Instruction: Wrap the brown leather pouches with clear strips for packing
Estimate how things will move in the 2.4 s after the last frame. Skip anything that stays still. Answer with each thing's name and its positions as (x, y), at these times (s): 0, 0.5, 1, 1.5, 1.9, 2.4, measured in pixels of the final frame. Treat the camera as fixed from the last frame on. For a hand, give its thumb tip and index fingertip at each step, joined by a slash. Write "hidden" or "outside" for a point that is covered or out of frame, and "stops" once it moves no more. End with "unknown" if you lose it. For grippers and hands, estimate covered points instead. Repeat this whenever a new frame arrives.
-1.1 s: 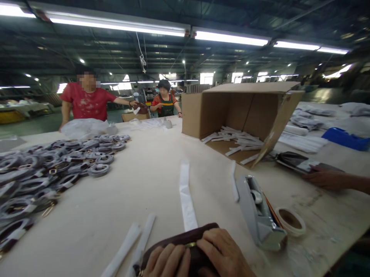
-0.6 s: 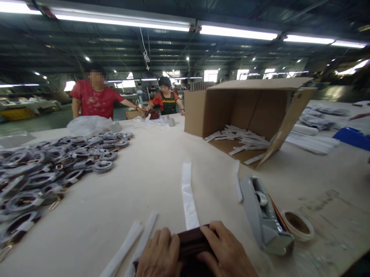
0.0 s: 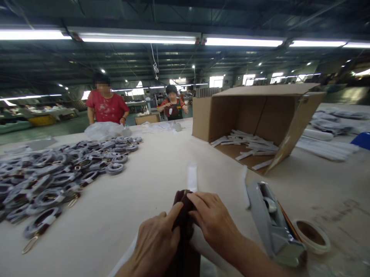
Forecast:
brown leather pouch: (185, 235) (173, 219) (163, 235) (202, 240) (187, 243) (190, 239)
folded white paper strip: (155, 235) (155, 235) (155, 235) (155, 235) (155, 235) (147, 233)
left hand: (174, 226)/(182, 208) (169, 217)/(176, 208) (151, 212)/(164, 212) (186, 231)/(195, 222) (155, 231)/(156, 227) (147, 244)/(142, 246)
right hand: (192, 211)/(186, 201) (168, 241)/(173, 228) (180, 244)/(173, 233) (228, 235)/(211, 222) (206, 233)/(198, 220) (211, 238)/(206, 214)

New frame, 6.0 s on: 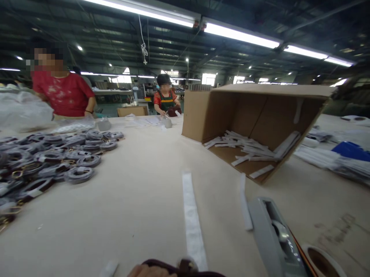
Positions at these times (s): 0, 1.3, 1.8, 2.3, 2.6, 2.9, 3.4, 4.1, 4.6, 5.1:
brown leather pouch: hidden (199, 238) (199, 222) (198, 222) (199, 225) (199, 226) (195, 244) (195, 251) (201, 257) (196, 255)
clear wrapping strip: (193, 223) (193, 223) (190, 195) (188, 195) (188, 195) (188, 195) (186, 211) (196, 259) (201, 268) (200, 261)

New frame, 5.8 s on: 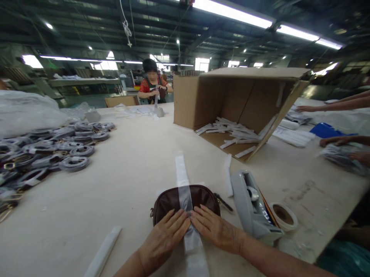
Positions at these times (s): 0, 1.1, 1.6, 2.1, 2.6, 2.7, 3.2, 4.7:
folded white paper strip: (228, 175) (228, 175) (231, 160) (245, 242) (208, 232) (206, 233) (210, 226) (215, 233)
right hand: (204, 227)/(191, 220) (204, 230)/(193, 217) (215, 163)/(218, 160) (241, 243)/(234, 233) (191, 244)/(192, 239) (192, 245)/(194, 240) (191, 244)/(192, 241) (195, 263)/(199, 269)

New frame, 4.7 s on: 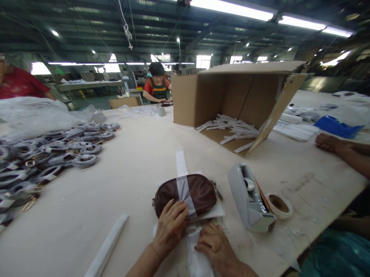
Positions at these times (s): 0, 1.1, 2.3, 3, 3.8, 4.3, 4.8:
piece of clear tape: hidden hidden hidden hidden (262, 208) (272, 231) (205, 221)
left hand: (184, 216)/(190, 209) (184, 216)/(190, 209) (182, 225)/(191, 214) (188, 220)/(193, 211) stops
right hand: (195, 246)/(198, 251) (190, 231)/(194, 238) (187, 199)/(192, 209) (191, 198)/(194, 204) (260, 199)/(261, 208) (272, 237)/(268, 245) (223, 236)/(221, 242)

